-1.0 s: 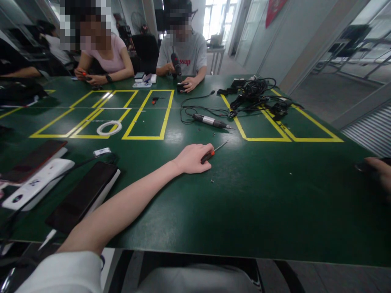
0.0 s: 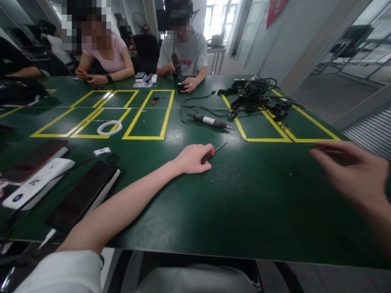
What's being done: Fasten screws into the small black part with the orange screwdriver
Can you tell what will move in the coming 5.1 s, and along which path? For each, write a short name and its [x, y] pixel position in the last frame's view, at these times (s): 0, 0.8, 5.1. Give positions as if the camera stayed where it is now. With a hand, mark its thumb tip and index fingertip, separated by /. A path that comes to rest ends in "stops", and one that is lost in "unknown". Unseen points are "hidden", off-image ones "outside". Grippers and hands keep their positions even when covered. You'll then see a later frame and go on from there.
right hand: [290, 157]/[287, 156] [215, 180]/[213, 184] unknown

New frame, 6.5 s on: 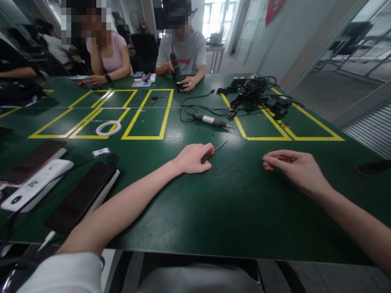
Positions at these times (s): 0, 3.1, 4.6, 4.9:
small black part: [364, 169] hidden [336, 178] [249, 176]

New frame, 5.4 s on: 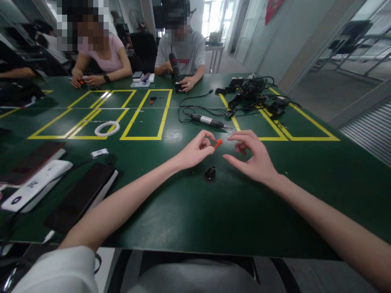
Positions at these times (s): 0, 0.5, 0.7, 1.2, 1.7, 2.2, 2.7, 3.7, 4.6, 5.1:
orange and black screwdriver: [218, 143] [260, 114] [258, 134] [240, 140] [231, 142] [231, 140] [236, 140] [244, 148] [236, 145] [231, 143]
left hand: [213, 151]/[213, 142] [204, 165]/[216, 154] [205, 186]/[217, 178] [208, 187]/[212, 179] [210, 186]/[207, 176] [214, 184]/[213, 171] [206, 177]/[213, 166] stops
right hand: [223, 155]/[223, 142] [242, 127]/[242, 116] [239, 148]/[241, 135] [222, 155]/[222, 142] [216, 156]/[219, 147] [220, 159]/[217, 152] [217, 153]/[217, 155] [218, 162]/[221, 160] [217, 165]/[223, 161] [217, 169]/[220, 161]

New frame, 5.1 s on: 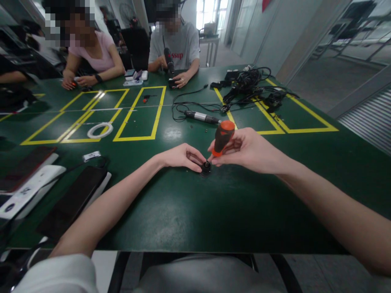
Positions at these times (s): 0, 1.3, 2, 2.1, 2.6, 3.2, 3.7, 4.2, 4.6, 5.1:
orange and black screwdriver: [222, 140] [231, 143] [229, 142] [229, 138] [229, 135] [229, 136] [230, 138] [232, 147] [232, 137] [231, 139]
left hand: [201, 175]/[206, 165] [201, 175]/[209, 166] [200, 175]/[211, 164] [201, 177]/[211, 162] [201, 176]/[206, 166] [202, 177]/[207, 166] [203, 179]/[211, 165] [208, 179]/[208, 167] [211, 178]/[209, 163] [204, 176]/[209, 161]
right hand: [208, 168]/[212, 159] [214, 163]/[215, 158] [216, 159]/[216, 166] [218, 158]/[214, 159] [217, 157]/[214, 162] [217, 158]/[214, 157] [219, 158]/[217, 160] [216, 166]/[215, 159] [219, 158]/[218, 157] [216, 160]/[216, 156]

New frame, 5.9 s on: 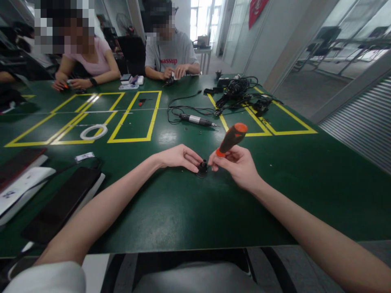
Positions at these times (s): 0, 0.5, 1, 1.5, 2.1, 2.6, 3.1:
orange and black screwdriver: [229, 142] [230, 140] [229, 143] [228, 139] [223, 139] [223, 138] [225, 134]
left hand: [197, 175]/[204, 165] [201, 179]/[202, 165] [201, 178]/[203, 165] [200, 178]/[202, 165] [200, 178]/[202, 165] [201, 177]/[202, 166] [200, 178]/[209, 157]

